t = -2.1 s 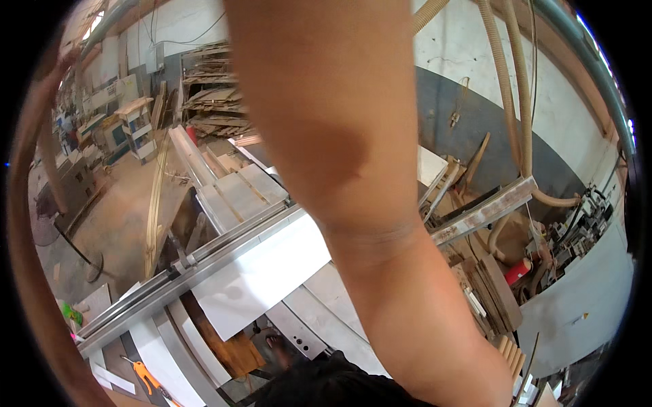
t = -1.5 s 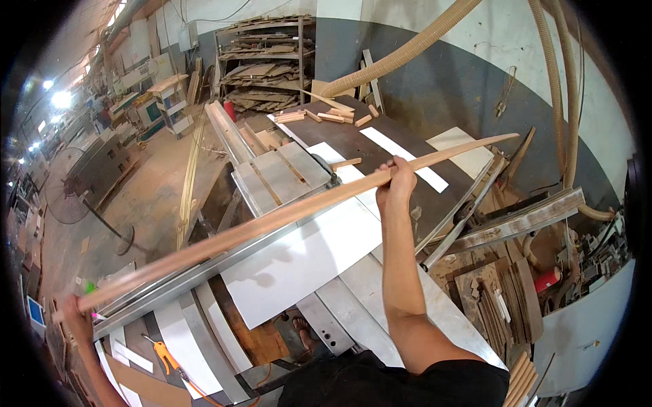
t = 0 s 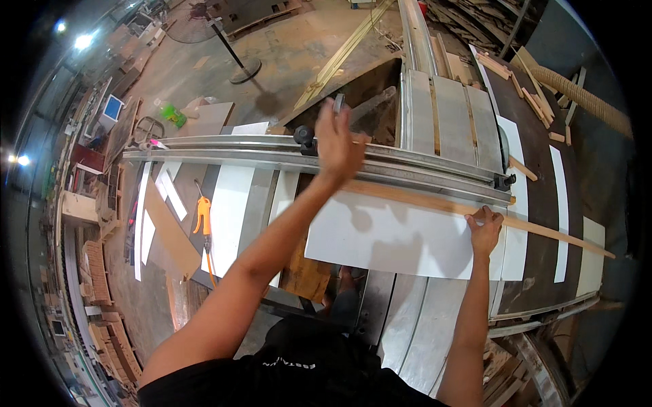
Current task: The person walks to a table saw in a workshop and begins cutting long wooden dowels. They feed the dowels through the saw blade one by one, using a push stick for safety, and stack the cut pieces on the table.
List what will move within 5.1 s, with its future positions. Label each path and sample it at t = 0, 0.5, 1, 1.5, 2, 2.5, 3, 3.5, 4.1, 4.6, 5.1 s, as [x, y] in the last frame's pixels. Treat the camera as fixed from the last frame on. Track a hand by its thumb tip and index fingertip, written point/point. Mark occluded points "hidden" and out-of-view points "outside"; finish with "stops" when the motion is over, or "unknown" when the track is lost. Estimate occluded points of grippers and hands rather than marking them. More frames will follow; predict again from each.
long wooden dowel: [453, 207] [466, 206] [475, 211] [484, 217] [484, 208] [468, 204] [486, 208] [498, 211] [482, 206] [471, 208] [482, 210]
metal flip stop: [338, 112] [324, 158] [330, 173] stops
sliding saw table with fence: [382, 168] [382, 168] [382, 168] [382, 168] [394, 168] [390, 167] [394, 167] [395, 164] [387, 165] [384, 167] [395, 170]
small wood chip: hidden hidden hidden [520, 186] [520, 186] [520, 186] [520, 186] [530, 195] [574, 192] stops
left hand: [362, 135]/[350, 111] [329, 198]/[317, 181] [409, 212]/[414, 192] [411, 211]/[412, 195] [408, 200]/[411, 167] [410, 199]/[411, 167] [409, 198]/[412, 167] [402, 196]/[408, 165] [408, 199]/[411, 167] [411, 200]/[416, 169] [478, 216]/[479, 184]
right hand: [469, 219]/[486, 207] [479, 218]/[498, 207] [469, 218]/[489, 208] [468, 221]/[481, 210] [467, 210]/[480, 206] [505, 219]/[514, 215] [522, 212]/[525, 203] [510, 197]/[514, 192] [527, 230]/[534, 214] stops

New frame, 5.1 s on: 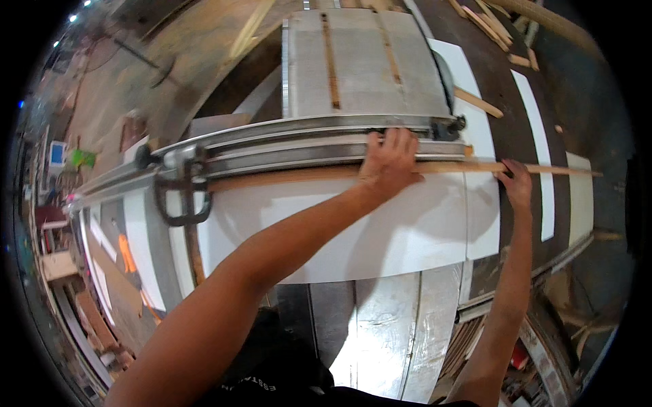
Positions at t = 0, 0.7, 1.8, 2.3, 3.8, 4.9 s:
long wooden dowel: [428, 168] [438, 166] [444, 164] [443, 163] [443, 162] [462, 161]

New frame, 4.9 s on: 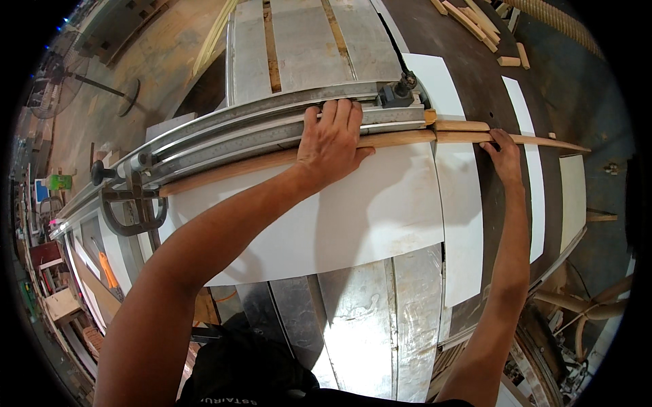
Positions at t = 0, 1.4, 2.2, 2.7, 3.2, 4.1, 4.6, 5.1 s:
long wooden dowel: [428, 136] [493, 216] [385, 153] [386, 145] [370, 148] [387, 144] stops
cut wooden dowel piece: hidden [296, 156] [301, 243] [319, 254] stops
sliding saw table with fence: [242, 135] [238, 138] [235, 140] [234, 143] [224, 140] [240, 138] stops
left hand: [369, 153]/[354, 106] [303, 177]/[308, 152] [264, 226]/[249, 194] [268, 174]/[250, 135] [254, 170]/[248, 131] [333, 161]/[314, 117] stops
right hand: [485, 144]/[492, 130] [448, 252]/[469, 225] [278, 190]/[289, 170] [476, 150]/[486, 131] [472, 146]/[479, 131] [481, 144]/[488, 131] stops

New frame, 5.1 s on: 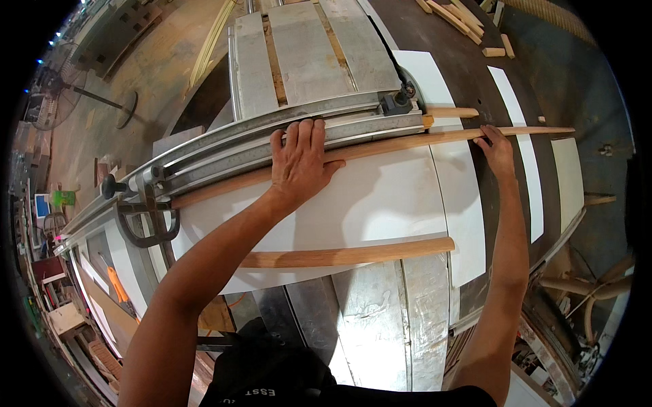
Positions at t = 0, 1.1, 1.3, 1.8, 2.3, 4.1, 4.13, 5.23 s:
long wooden dowel: [392, 144] [395, 144] [501, 137] [504, 164] [497, 183] [376, 164] [373, 163] [366, 159]
cut wooden dowel piece: hidden hidden [308, 161] [296, 165] [286, 167] [306, 263] stops
sliding saw table with fence: [253, 148] [252, 146] [253, 144] [243, 146] [244, 148] [244, 158] [243, 157] [236, 157]
left hand: [340, 164]/[321, 122] [340, 164]/[320, 122] [340, 164]/[321, 122] [342, 162]/[323, 121] [335, 200]/[327, 157] [304, 184]/[292, 143] [305, 184]/[291, 142] [356, 170]/[338, 130]
right hand: [478, 139]/[484, 126] [478, 141]/[484, 129] [479, 145]/[487, 130] [483, 187]/[493, 164] [474, 212]/[484, 183] [484, 155]/[490, 140] [484, 155]/[489, 141] [481, 147]/[486, 134]

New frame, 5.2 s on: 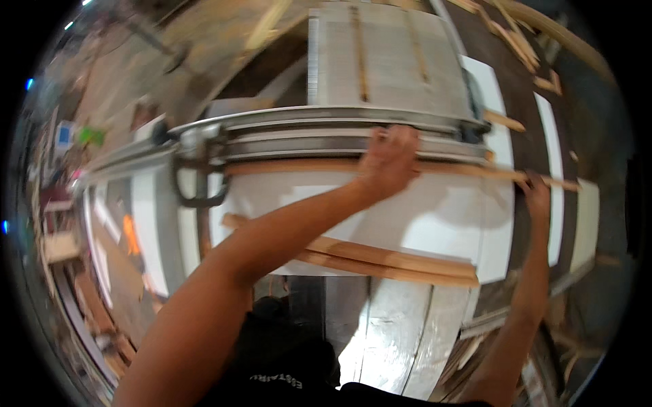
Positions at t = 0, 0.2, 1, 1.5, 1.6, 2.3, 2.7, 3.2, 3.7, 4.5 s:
long wooden dowel: [423, 167] [425, 165] [425, 165] [426, 165] [427, 165] [432, 165] [535, 193] [528, 231] [529, 247] [408, 219]
cut wooden dowel piece: hidden hidden hidden hidden hidden hidden [364, 164] [360, 163] [363, 163] [349, 243]
sliding saw table with fence: [306, 132] [318, 131] [318, 133] [319, 133] [319, 132] [320, 133] [321, 132] [316, 133] [323, 133] [317, 139]
left hand: [418, 174]/[412, 133] [416, 175]/[412, 131] [412, 175]/[407, 130] [412, 175]/[407, 130] [412, 174]/[407, 130] [411, 174]/[407, 129] [411, 173]/[409, 130] [413, 173]/[412, 132] [382, 192]/[399, 166] [372, 293]/[380, 260]
right hand: [521, 182]/[527, 172] [521, 182]/[529, 171] [518, 181]/[527, 169] [517, 181]/[526, 169] [517, 181]/[527, 169] [517, 181]/[526, 171] [520, 198]/[529, 185] [510, 241]/[518, 226] [512, 260]/[524, 243] [345, 197]/[353, 190]

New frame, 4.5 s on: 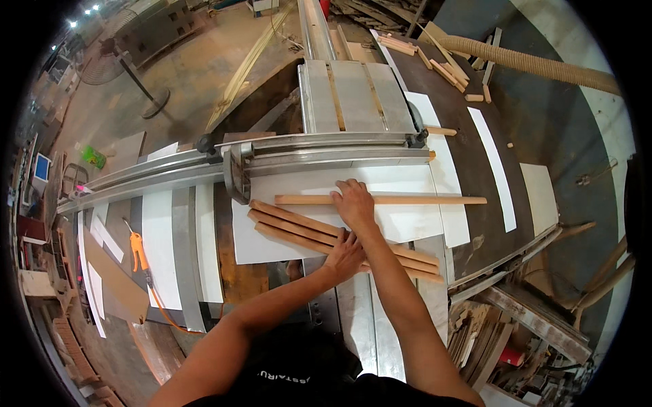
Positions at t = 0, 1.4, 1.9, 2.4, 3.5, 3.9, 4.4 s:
long wooden dowel: [382, 199] [359, 171] [362, 171] [364, 168] [363, 167] [346, 167] [345, 168]
left hand: [369, 269]/[369, 239] [337, 183]/[330, 146] [341, 180]/[330, 149] [336, 176]/[326, 145] stops
right hand: [335, 192]/[339, 188] [404, 164]/[406, 170] [402, 166]/[401, 170] [398, 164]/[397, 170] stops

